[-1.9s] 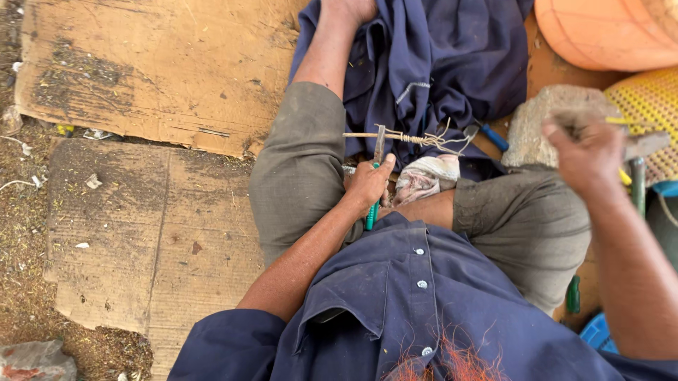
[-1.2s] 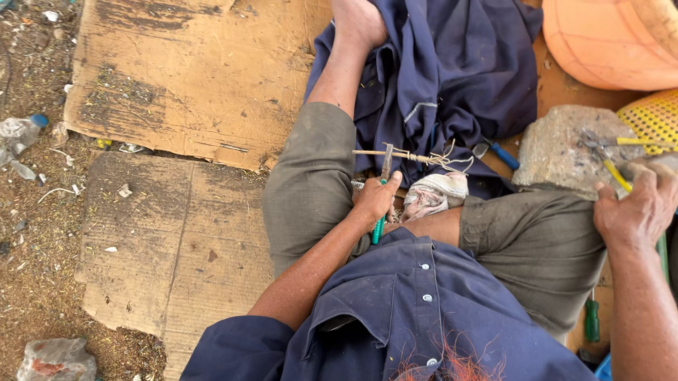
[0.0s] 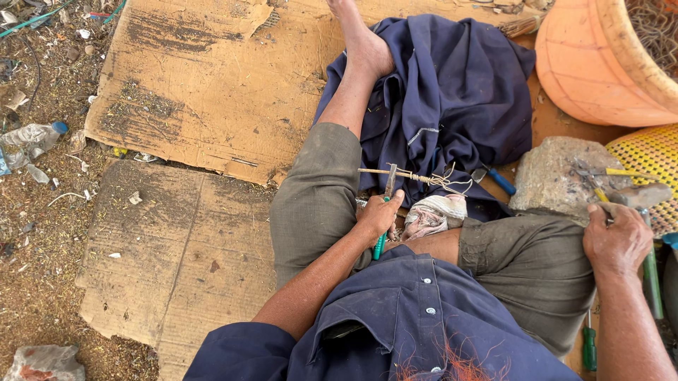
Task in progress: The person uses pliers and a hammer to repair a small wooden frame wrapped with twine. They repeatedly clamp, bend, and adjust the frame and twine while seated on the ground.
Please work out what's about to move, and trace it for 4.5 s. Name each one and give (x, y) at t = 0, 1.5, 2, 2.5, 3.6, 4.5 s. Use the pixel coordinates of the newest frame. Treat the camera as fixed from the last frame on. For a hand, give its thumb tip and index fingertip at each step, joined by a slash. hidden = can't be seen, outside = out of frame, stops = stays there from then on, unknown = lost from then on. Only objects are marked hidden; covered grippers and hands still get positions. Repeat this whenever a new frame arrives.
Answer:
green-handled pliers: (386, 207) (380, 206) (380, 206) (379, 201) (361, 209) (370, 220)
twisted wire bundle with coil wrap: (417, 177) (410, 176) (407, 178) (411, 178) (402, 195) (402, 211)
yellow-handled cutters: (602, 180) (602, 180) (603, 185) (559, 204) (476, 277) (470, 261)
left hand: (403, 191)/(394, 212) (396, 189)/(390, 209) (395, 192)/(387, 212) (396, 191)/(387, 212) (383, 211)/(373, 221) (390, 220)/(373, 218)
right hand: (597, 216)/(603, 212) (594, 224)/(607, 220) (618, 207)/(622, 206) (606, 236)/(573, 229) (465, 302)/(469, 267) (452, 287)/(451, 276)

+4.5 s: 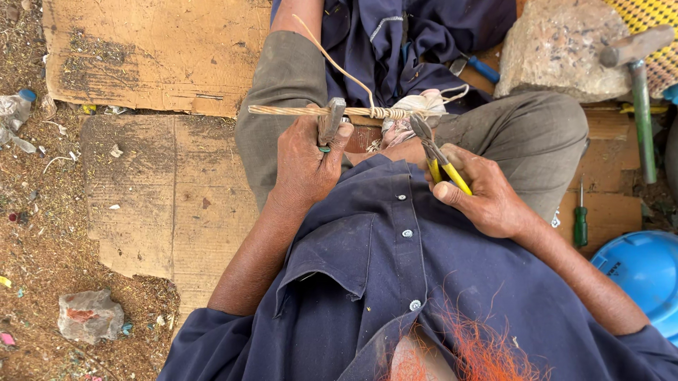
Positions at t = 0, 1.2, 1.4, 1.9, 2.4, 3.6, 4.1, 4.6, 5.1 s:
green-handled pliers: (329, 129) (341, 128) (343, 122) (349, 121) (347, 120) (368, 126) (338, 127) (336, 131) (365, 127)
twisted wire bundle with coil wrap: (366, 111) (372, 112) (375, 106) (381, 101) (379, 98) (399, 111) (377, 90) (372, 94) (397, 111)
yellow-handled cutters: (436, 155) (439, 150) (438, 146) (445, 146) (511, 151) (535, 166) stops
left hand: (352, 124)/(334, 127) (357, 123)/(343, 121) (363, 120)/(348, 120) (371, 124)/(363, 143) (367, 121)/(360, 145) (388, 130)/(382, 150) (362, 113)/(356, 133) (357, 117)/(349, 137) (386, 129)/(374, 141)
right hand: (432, 189)/(433, 177) (434, 177)/(431, 174) (433, 175)/(435, 174) (431, 173)/(442, 160) (485, 181)/(524, 147) (453, 154)/(438, 159) (514, 126)/(506, 133) (606, 39)/(587, 41) (590, 142)/(590, 140)

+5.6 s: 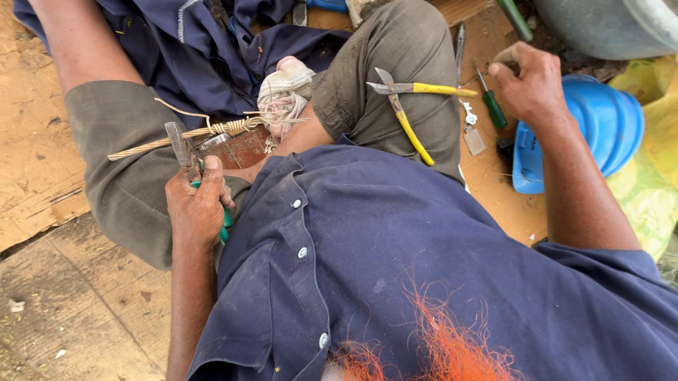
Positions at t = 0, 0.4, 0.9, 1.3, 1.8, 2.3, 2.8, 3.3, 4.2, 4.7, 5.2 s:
green-handled pliers: (197, 180) (182, 187) (190, 193) (190, 196) (182, 186) (208, 184) (212, 179) (216, 180) (205, 139) (310, 75) (457, 16)
twisted wire bundle with coil wrap: (212, 130) (189, 134) (191, 138) (188, 139) (188, 135) (218, 140) (234, 141) (238, 144) (185, 76) (276, 5) outside
left hand: (215, 155)/(222, 176) (194, 162)/(208, 185) (198, 169)/(213, 188) (197, 170)/(213, 190) (196, 165)/(208, 183) (224, 166)/(233, 187) (230, 169)/(240, 179) (231, 174)/(238, 177) (197, 118)/(235, 118) (271, 119)/(261, 102) (289, 103)/(288, 93)
right hand: (498, 69)/(501, 64) (463, 36)/(458, 27) (342, 50)/(339, 40) (514, 30)/(515, 15) (464, 59)/(463, 40) (440, 83)/(441, 57) (465, 65)/(459, 68) (328, 139)/(323, 130) (249, 183)/(208, 130) (317, 108)/(317, 81) (430, 63)/(453, 48)

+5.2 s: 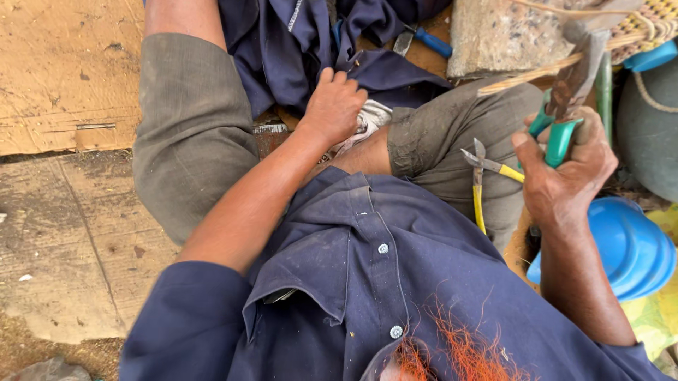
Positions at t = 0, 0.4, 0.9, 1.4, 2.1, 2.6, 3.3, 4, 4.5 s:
green-handled pliers: (564, 106) (547, 109) (514, 117) (529, 111) (455, 112) (436, 114) (412, 129) (569, 154) (534, 157)
twisted wire bundle with coil wrap: (593, 55) (585, 47) (555, 51) (594, 39) (530, 29) (498, 55) (400, 53) (398, 109) (396, 126)
blue-handled pliers: (337, 30) (333, 29) (334, 11) (291, 69) (345, 161) (356, 156) (310, 134) (303, 153) (310, 160)
left hand: (355, 113)/(357, 104) (334, 47)/(329, 44) (343, 27)/(332, 30) (307, 94)/(296, 107) (354, 198)/(373, 166) (368, 182)/(385, 178) (339, 141)/(340, 160) (328, 165)/(320, 182) (330, 175)/(308, 187)
right hand: (520, 135)/(548, 131) (509, 138)/(524, 145) (485, 139)/(502, 134) (491, 137)/(511, 141) (404, 149)/(440, 138) (392, 147)/(424, 138) (401, 162)/(412, 132) (545, 187)/(584, 165) (567, 202)/(581, 168)

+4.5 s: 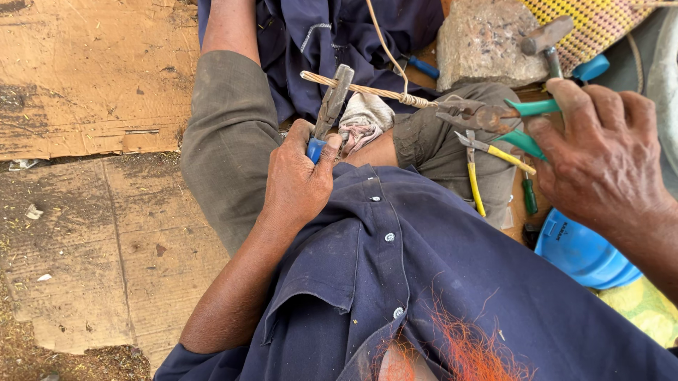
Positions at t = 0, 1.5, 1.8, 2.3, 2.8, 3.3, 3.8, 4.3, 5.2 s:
green-handled pliers: (503, 122) (519, 135) (492, 135) (476, 138) (463, 123) (429, 147) (401, 136) (411, 119) (407, 110)
twisted wire bundle with coil wrap: (394, 96) (380, 112) (360, 111) (355, 112) (347, 110) (334, 97) stops
blue-handled pliers: (324, 125) (304, 136) (313, 138) (329, 140) (324, 139) (313, 129) stops
left hand: (340, 138)/(320, 152) (319, 150)/(309, 148) (325, 153)/(319, 150) (338, 153)/(326, 158) (336, 150)/(324, 163) (328, 141)/(326, 155) stops
right hand: (533, 156)/(539, 124) (531, 166)/(534, 148) (499, 169)/(516, 156) (484, 173)/(501, 155) (470, 155)/(486, 126) (439, 179)/(443, 153) (408, 171)/(411, 150) (435, 148)/(437, 122) (436, 129)/(428, 101)

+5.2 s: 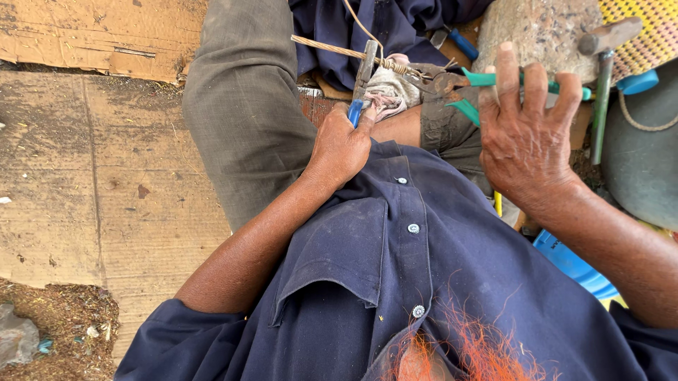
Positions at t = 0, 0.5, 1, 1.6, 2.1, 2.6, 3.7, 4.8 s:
green-handled pliers: (471, 90) (472, 87) (460, 91) (481, 150) (454, 114) (449, 107) (460, 132) (410, 105)
twisted wire bundle with coil wrap: (381, 61) (381, 63) (381, 66) (394, 88) (398, 11) outside (396, 49) (393, 59)
blue-handled pliers: (359, 95) (361, 95) (358, 98) (344, 107) (368, 71) (373, 34) (376, 82) (372, 92)
left hand: (372, 110)/(357, 122) (375, 109)/(358, 121) (370, 112)/(360, 121) (360, 132)/(365, 115) (398, 86)/(383, 115) (387, 39)/(375, 47) (383, 100)/(363, 99) (384, 108)/(373, 115)
right hand: (498, 118)/(499, 85) (495, 121)/(500, 95) (490, 118)/(496, 107) (509, 169)/(504, 188) (490, 138)/(449, 159) (473, 127)/(442, 160) (460, 165)/(489, 144) (461, 100)/(457, 95)

